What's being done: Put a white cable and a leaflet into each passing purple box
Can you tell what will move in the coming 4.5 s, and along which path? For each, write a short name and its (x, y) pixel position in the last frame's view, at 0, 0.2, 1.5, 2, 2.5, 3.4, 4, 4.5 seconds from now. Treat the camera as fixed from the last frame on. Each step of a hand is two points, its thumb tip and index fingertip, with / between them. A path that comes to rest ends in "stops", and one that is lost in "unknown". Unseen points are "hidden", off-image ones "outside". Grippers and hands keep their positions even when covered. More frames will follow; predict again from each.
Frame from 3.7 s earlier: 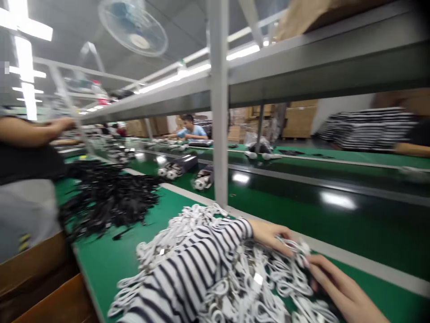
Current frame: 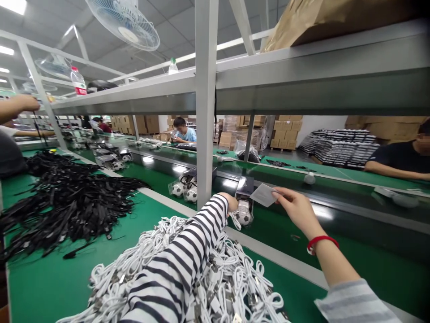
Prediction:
coiled white cable: hidden (237, 218) (241, 197) (244, 197) (245, 194) hidden hidden hidden
white paper leaflet: (264, 195) (256, 202) (274, 211) (287, 209) hidden hidden hidden hidden
purple product box: (246, 194) (246, 194) (246, 194) (266, 203) (277, 206) (289, 213) stops
purple product box: hidden hidden hidden hidden (221, 183) (221, 183) (239, 188) (245, 190)
right hand: (273, 194)/(271, 191) (266, 202)/(260, 198) (283, 237)/(283, 230) (291, 218)/(292, 216) (302, 215)/(302, 216) unknown

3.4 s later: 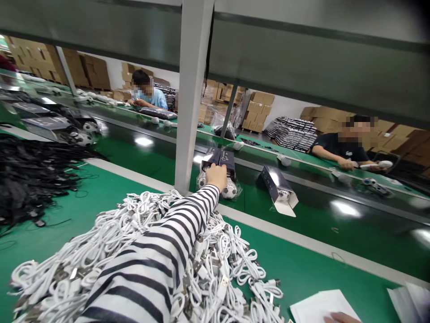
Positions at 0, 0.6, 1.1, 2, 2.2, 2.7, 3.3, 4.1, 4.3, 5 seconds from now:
white paper leaflet: hidden hidden hidden (318, 268) (309, 267) (309, 267) (314, 271) (320, 262) (317, 256) (326, 231)
purple product box: (211, 162) (222, 163) (228, 165) (244, 170) (246, 167) (258, 167) (273, 176) stops
left hand: (225, 175)/(224, 172) (233, 171)/(235, 168) (227, 172)/(229, 163) (243, 181)/(245, 181) (246, 177)/(250, 176) (270, 186)/(275, 181) (236, 181)/(247, 172) (256, 192)/(261, 190) (286, 200)/(286, 200) (303, 232)/(306, 230)

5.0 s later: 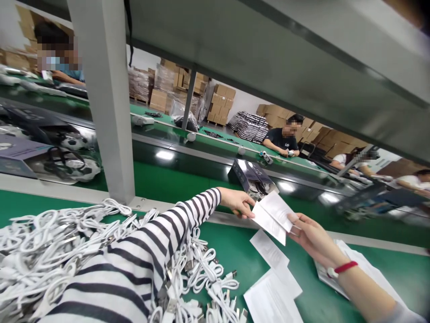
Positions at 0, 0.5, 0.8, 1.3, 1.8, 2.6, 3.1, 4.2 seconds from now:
coiled white cable: hidden hidden hidden hidden hidden (211, 246) (214, 216) (207, 198)
white paper leaflet: (273, 216) (267, 187) hidden hidden hidden hidden hidden hidden
white paper leaflet: (269, 249) (269, 249) (269, 249) (269, 249) (269, 252) (251, 221) (259, 191) (253, 204)
purple product box: (245, 177) (245, 177) (265, 172) (265, 176) (384, 211) stops
left hand: (256, 223)/(258, 218) (244, 203)/(246, 199) (256, 189)/(263, 180) (265, 193)/(270, 185) (223, 248)/(222, 240) (227, 227)/(218, 225) (220, 209)/(217, 208) (208, 192)/(205, 194)
right hand: (290, 213)/(292, 216) (269, 192)/(262, 188) (281, 206)/(285, 209) (274, 191)/(272, 191) (259, 244)/(255, 228) (243, 199)/(239, 183) (252, 179)/(249, 172) (244, 188)/(243, 187)

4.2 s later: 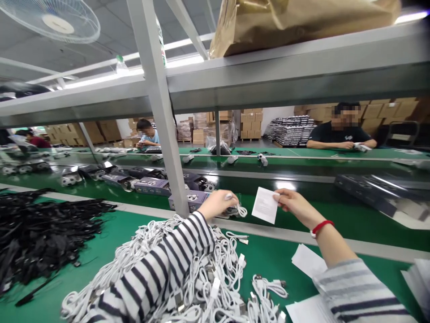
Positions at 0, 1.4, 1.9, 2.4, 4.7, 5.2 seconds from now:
coiled white cable: (237, 207) (219, 200) hidden hidden hidden hidden
white paper leaflet: (265, 205) (244, 202) hidden hidden hidden hidden
white paper leaflet: (308, 261) (308, 261) (308, 261) (304, 258) (264, 178) hidden
purple product box: (193, 201) (225, 206) (233, 207) (330, 213) stops
left hand: (236, 202)/(236, 204) (223, 211)/(224, 195) (227, 210)/(228, 199) (223, 180)/(222, 188) (251, 186)/(257, 178) (247, 185)/(247, 180)
right hand: (271, 196)/(272, 195) (246, 200)/(249, 208) (255, 193)/(255, 201) (307, 268)/(310, 253) (269, 174)/(266, 182) (312, 258)/(293, 244)

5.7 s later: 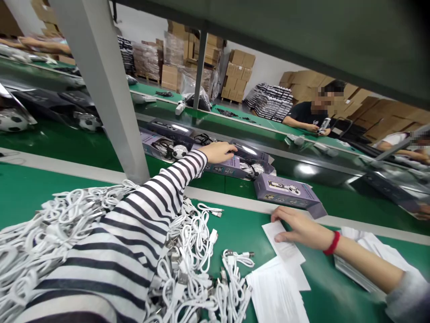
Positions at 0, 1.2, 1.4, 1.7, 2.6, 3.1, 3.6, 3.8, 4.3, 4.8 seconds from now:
coiled white cable: (238, 259) hidden hidden (244, 279) (247, 144) hidden hidden hidden hidden hidden
white paper leaflet: (282, 240) (278, 172) (277, 164) (285, 168) (295, 173) hidden hidden hidden hidden hidden
white paper leaflet: (296, 274) (296, 274) (296, 274) (296, 274) (296, 274) (336, 225) (276, 142) (263, 150) hidden hidden
left hand: (234, 155)/(238, 151) (240, 304)/(239, 275) (241, 306)/(243, 284) (246, 299)/(244, 279) (255, 143)/(252, 142) (248, 151)/(246, 150) (248, 151)/(253, 146) (248, 157)/(254, 150) (257, 170)/(252, 171) (262, 170)/(261, 174)

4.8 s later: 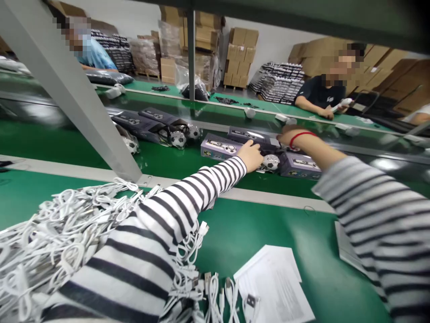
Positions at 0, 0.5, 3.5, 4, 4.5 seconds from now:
coiled white cable: (200, 204) (200, 204) (200, 204) (201, 204) (212, 158)
white paper leaflet: (279, 285) (285, 303) hidden hidden hidden
left hand: (257, 159)/(257, 162) (272, 175)/(275, 168) (198, 195)/(202, 185) (199, 213)/(199, 206) (209, 155)/(209, 159)
right hand: (272, 141)/(279, 146) (299, 300)/(288, 271) (240, 145)/(243, 141) unknown

